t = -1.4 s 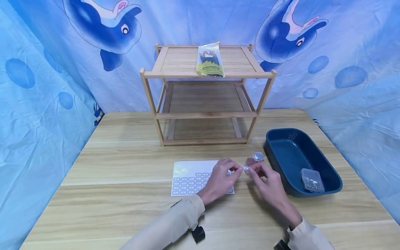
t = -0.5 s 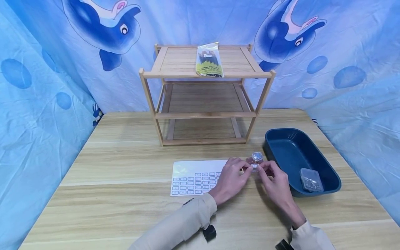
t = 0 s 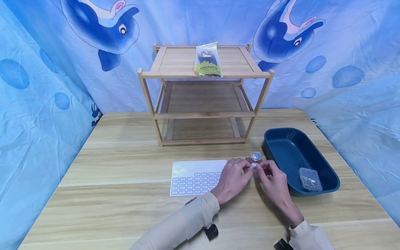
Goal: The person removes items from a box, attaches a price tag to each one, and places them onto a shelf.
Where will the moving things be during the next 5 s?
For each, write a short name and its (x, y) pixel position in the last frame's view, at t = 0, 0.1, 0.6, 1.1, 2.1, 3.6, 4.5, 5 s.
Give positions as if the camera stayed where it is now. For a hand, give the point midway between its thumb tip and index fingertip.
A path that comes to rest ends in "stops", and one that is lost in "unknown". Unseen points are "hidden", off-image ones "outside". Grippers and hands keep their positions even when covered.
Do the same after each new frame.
left hand: (249, 170) (250, 169) (250, 169) (251, 169) (251, 169) (247, 168) (247, 164) (245, 162)

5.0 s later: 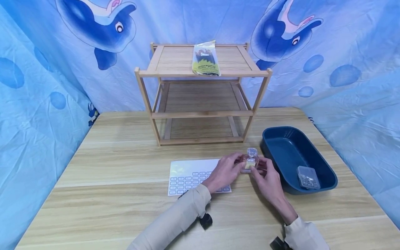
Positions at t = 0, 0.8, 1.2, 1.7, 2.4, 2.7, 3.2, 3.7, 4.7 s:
small white price sticker: (251, 160) (247, 161) (247, 160) (248, 158) (245, 157) (244, 157) (243, 154) (241, 152) (240, 138)
glass perfume bottle: (250, 162) (246, 163) (247, 162) (248, 160) (244, 159) (244, 159) (243, 156) (241, 153) (239, 138)
left hand: (243, 161) (238, 159) (236, 159) (211, 144) (166, 123) (153, 120) (141, 114) (145, 111) (145, 111)
right hand: (252, 164) (248, 166) (249, 165) (250, 163) (248, 161) (247, 160) (246, 158) (245, 156) (242, 141)

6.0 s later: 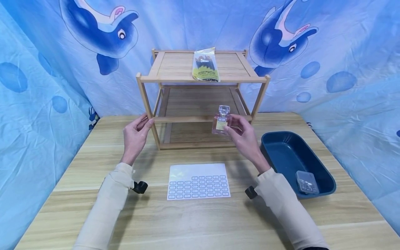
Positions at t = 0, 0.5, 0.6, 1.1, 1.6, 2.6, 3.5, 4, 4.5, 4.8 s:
small white price sticker: (222, 119) (216, 113) (215, 111) (211, 107) (205, 103) (202, 99) stops
glass perfume bottle: (221, 122) (215, 115) (215, 113) (211, 109) (205, 105) (202, 101) stops
right hand: (223, 122) (217, 116) (217, 114) (212, 110) (207, 106) (203, 101) (203, 101) (206, 101) (217, 110) (218, 117)

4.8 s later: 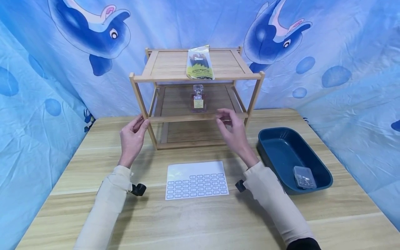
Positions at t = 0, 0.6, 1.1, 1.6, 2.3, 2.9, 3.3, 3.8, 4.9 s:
left hand: (140, 116) (143, 128) (165, 137) (194, 147) (229, 162) (250, 172) (263, 180) (274, 187) (283, 186)
right hand: (214, 115) (222, 127) (234, 130) (251, 135) (276, 140) (284, 147) (290, 151) (294, 154) (297, 163)

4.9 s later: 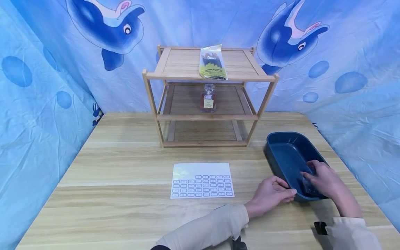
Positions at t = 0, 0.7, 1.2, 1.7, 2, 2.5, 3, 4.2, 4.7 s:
small clear plastic case of metal pieces: (310, 184) (311, 183) (309, 182) (306, 181) (303, 180) (302, 180) (304, 175) (302, 165) (295, 164)
left hand: (291, 191) (291, 190) (291, 190) (291, 190) (291, 190) (291, 190) (291, 190) (289, 189) (275, 185)
right hand: (306, 169) (310, 174) (312, 178) unknown

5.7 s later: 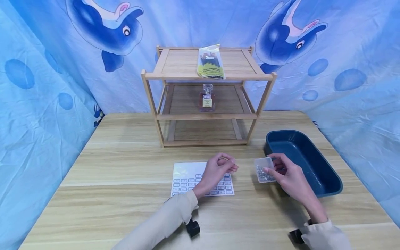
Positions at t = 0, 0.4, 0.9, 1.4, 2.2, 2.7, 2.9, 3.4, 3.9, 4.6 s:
small clear plastic case of metal pieces: (266, 169) (262, 172) (255, 173) (250, 173) (249, 173) stops
left hand: (231, 162) (216, 154) (202, 151) (189, 150) (182, 155) (180, 157) (177, 158) (174, 159) stops
right hand: (265, 164) (260, 166) (253, 167) (249, 168) (249, 168) (248, 168) (248, 169) (248, 167) (241, 164) (226, 164)

